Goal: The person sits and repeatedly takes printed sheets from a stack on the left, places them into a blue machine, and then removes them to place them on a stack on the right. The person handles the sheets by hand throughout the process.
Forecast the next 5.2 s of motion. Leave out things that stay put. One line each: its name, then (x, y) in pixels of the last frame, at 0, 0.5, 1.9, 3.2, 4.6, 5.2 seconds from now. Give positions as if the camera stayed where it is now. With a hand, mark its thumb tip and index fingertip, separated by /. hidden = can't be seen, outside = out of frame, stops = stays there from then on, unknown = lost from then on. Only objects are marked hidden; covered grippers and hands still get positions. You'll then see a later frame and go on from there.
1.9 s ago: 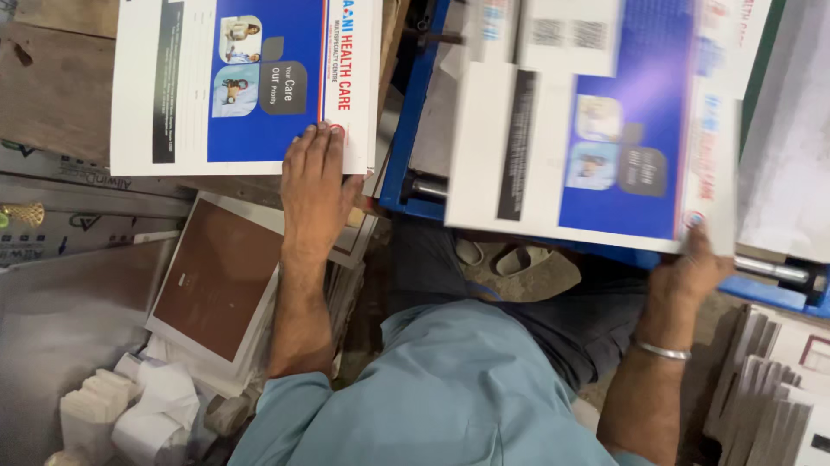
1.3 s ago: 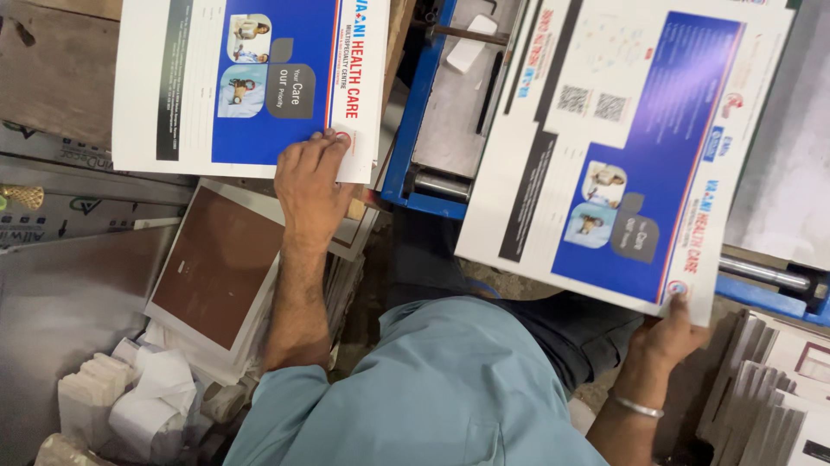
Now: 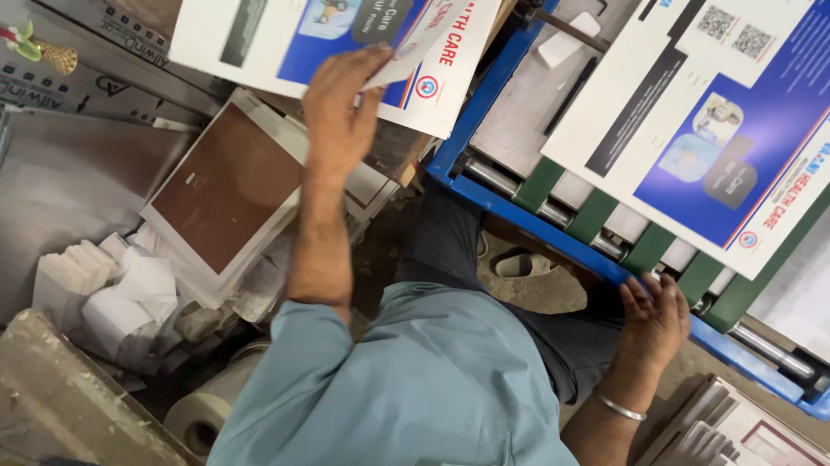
printed health care sheet: (324, 32) (551, 77) (687, 182) (766, 105) hidden hidden
printed health care sheet: (434, 71) (434, 71) (434, 71) (468, 43) (744, 204) (807, 142)
left hand: (380, 81)/(388, 48) (527, 245)/(538, 179) (426, 143)/(434, 108) (499, 207)/(521, 160) (426, 150)/(440, 107) (425, 147)/(437, 107)
right hand: (676, 288)/(667, 274) (621, 226)/(626, 205) (694, 342)/(712, 333) (581, 250)/(572, 222) (682, 363)/(698, 352) (714, 293)/(728, 285)

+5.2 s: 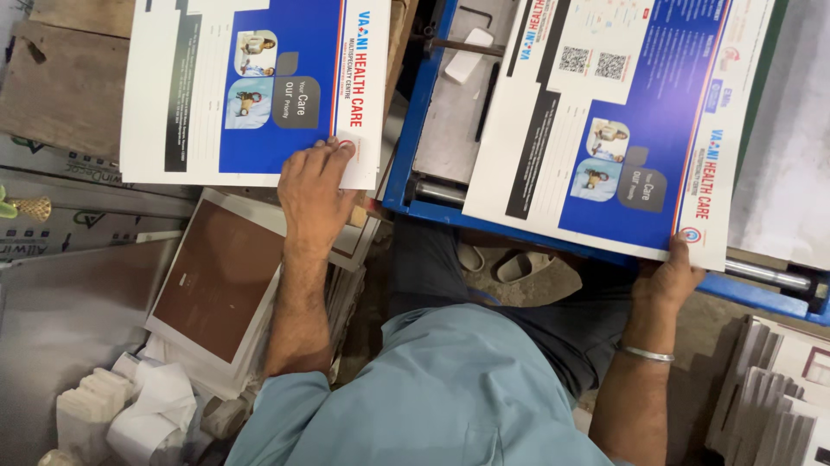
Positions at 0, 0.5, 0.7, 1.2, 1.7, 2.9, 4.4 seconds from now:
printed health care sheet: (620, 93) (581, 64) (581, 64) (581, 64) hidden hidden hidden
printed health care sheet: (257, 67) (246, 87) (224, 95) (461, 89) (633, 105) (620, 101) (647, 57)
printed health care sheet: hidden hidden (187, 105) (187, 105) (187, 105) (187, 105) (257, 97)
left hand: (354, 183)/(349, 146) (326, 181)/(328, 139) (313, 150)/(309, 123) (431, 220)/(410, 163) (356, 179)/(352, 143) (351, 175)/(343, 151) (294, 182)/(288, 154)
right hand: (678, 233)/(690, 222) (650, 242)/(639, 233) (601, 231)/(592, 216) (600, 205)/(610, 182) (714, 250)/(728, 231) (683, 245)/(682, 234) (569, 301)/(559, 288)

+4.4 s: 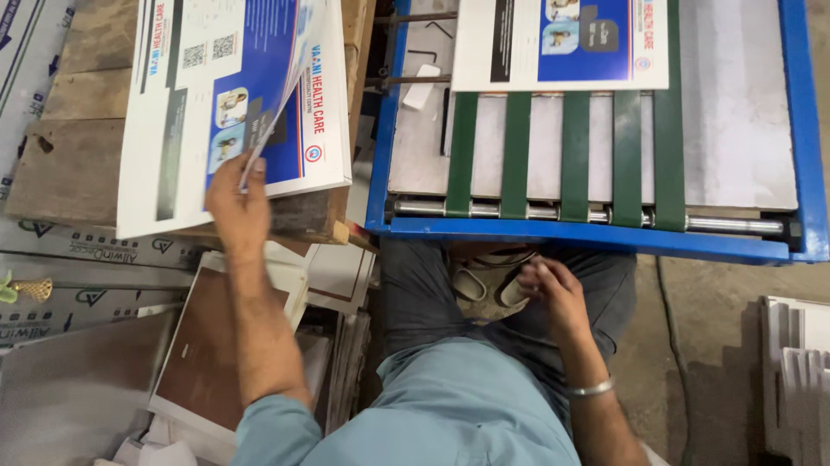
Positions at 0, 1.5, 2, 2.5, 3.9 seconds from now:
printed health care sheet: (220, 84) (553, 39) (557, 13) (557, 13) hidden
printed health care sheet: (311, 110) (311, 110) (311, 110) (319, 65) (559, 104)
left hand: (267, 172)/(259, 148) (326, 153)/(308, 125) (324, 160)/(302, 123) (429, 180)/(421, 146) (324, 144)/(310, 118)
right hand: (540, 263)/(531, 255) (661, 162)/(667, 150) (636, 173)/(630, 172) (476, 180)/(462, 166) (649, 228)/(656, 212)

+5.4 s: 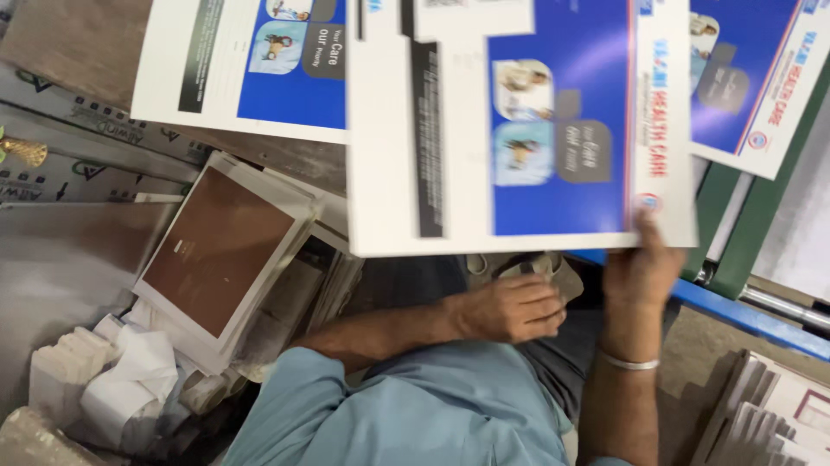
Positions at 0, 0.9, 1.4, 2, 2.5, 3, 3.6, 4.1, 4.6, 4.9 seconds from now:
printed health care sheet: (519, 84) (672, 166) (660, 158) (674, 95) (691, 59) (691, 59) (691, 59) hidden hidden hidden
printed health care sheet: (246, 54) (246, 54) (246, 54) (246, 54) (246, 54) (340, 51) (640, 88) (675, 140) (681, 109) (688, 83)
left hand: (555, 328)/(559, 314) (566, 357)/(565, 336) (570, 366)/(578, 311) (510, 335)/(526, 312) (377, 163)/(380, 127) (400, 155)/(411, 119) (395, 160)/(389, 111) (387, 159)/(378, 116) (379, 155)/(375, 122) (380, 154)/(375, 124)
right hand: (642, 213)/(656, 188) (710, 323)/(725, 308) (699, 310)/(715, 297) (734, 228)/(737, 215) (695, 246)/(680, 239) (574, 225)/(561, 205) (733, 233)/(747, 219) (711, 303)/(730, 288) (721, 261)/(734, 246) (723, 241)/(716, 232)

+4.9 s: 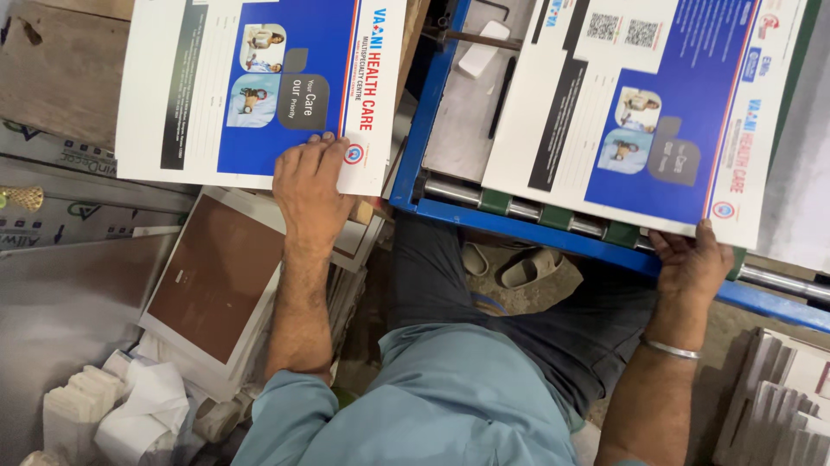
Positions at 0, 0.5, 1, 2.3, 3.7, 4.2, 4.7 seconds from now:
printed health care sheet: (642, 75) (662, 61) (662, 61) hidden hidden hidden hidden
printed health care sheet: (259, 71) (250, 65) (437, 81) (625, 135) (677, 49) hidden hidden
printed health care sheet: hidden (364, 117) (364, 117) (364, 117) (420, 86) (646, 91) (629, 139)
left hand: (353, 169)/(343, 141) (312, 159)/(316, 122) (485, 248)/(477, 185) (368, 167)/(336, 133) (498, 260)/(496, 199) (367, 164)/(351, 116) (361, 171)/(349, 134)
right hand: (706, 223)/(699, 214) (635, 231)/(626, 219) (561, 202)/(565, 178) (700, 286)/(719, 265) (546, 210)/(549, 185) (740, 239)/(749, 224) (693, 299)/(708, 282)

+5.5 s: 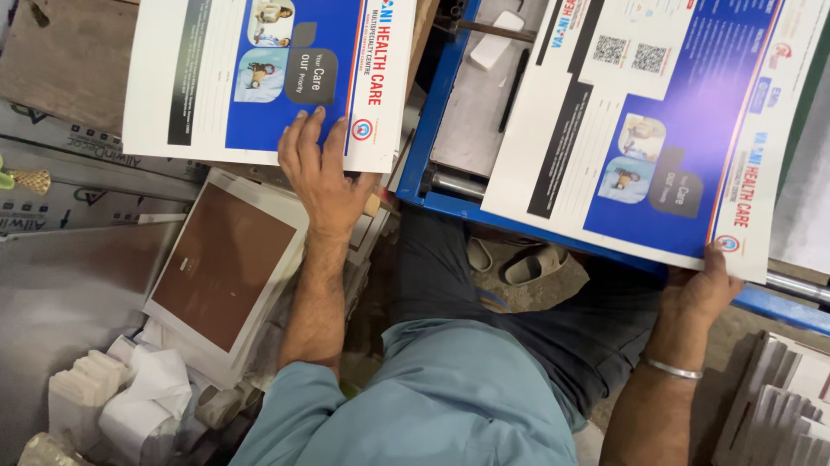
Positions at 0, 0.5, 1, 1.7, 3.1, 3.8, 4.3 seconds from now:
printed health care sheet: (648, 91) (670, 59) (670, 59) hidden hidden hidden hidden
printed health care sheet: (268, 58) (261, 57) (407, 75) (675, 87) (653, 76) (676, 56) (676, 56)
printed health care sheet: hidden hidden (264, 57) (264, 57) (264, 57) (399, 75) (609, 84)
left hand: (378, 153)/(343, 121) (337, 158)/(331, 115) (510, 243)/(509, 188) (371, 157)/(365, 120) (377, 156)/(349, 114) (493, 226)/(498, 180) (389, 159)/(364, 105)
right hand: (718, 240)/(725, 227) (679, 252)/(668, 243) (532, 214)/(523, 191) (755, 247)/(762, 231) (716, 237)/(707, 229) (528, 225)/(515, 199) (721, 233)/(740, 215)

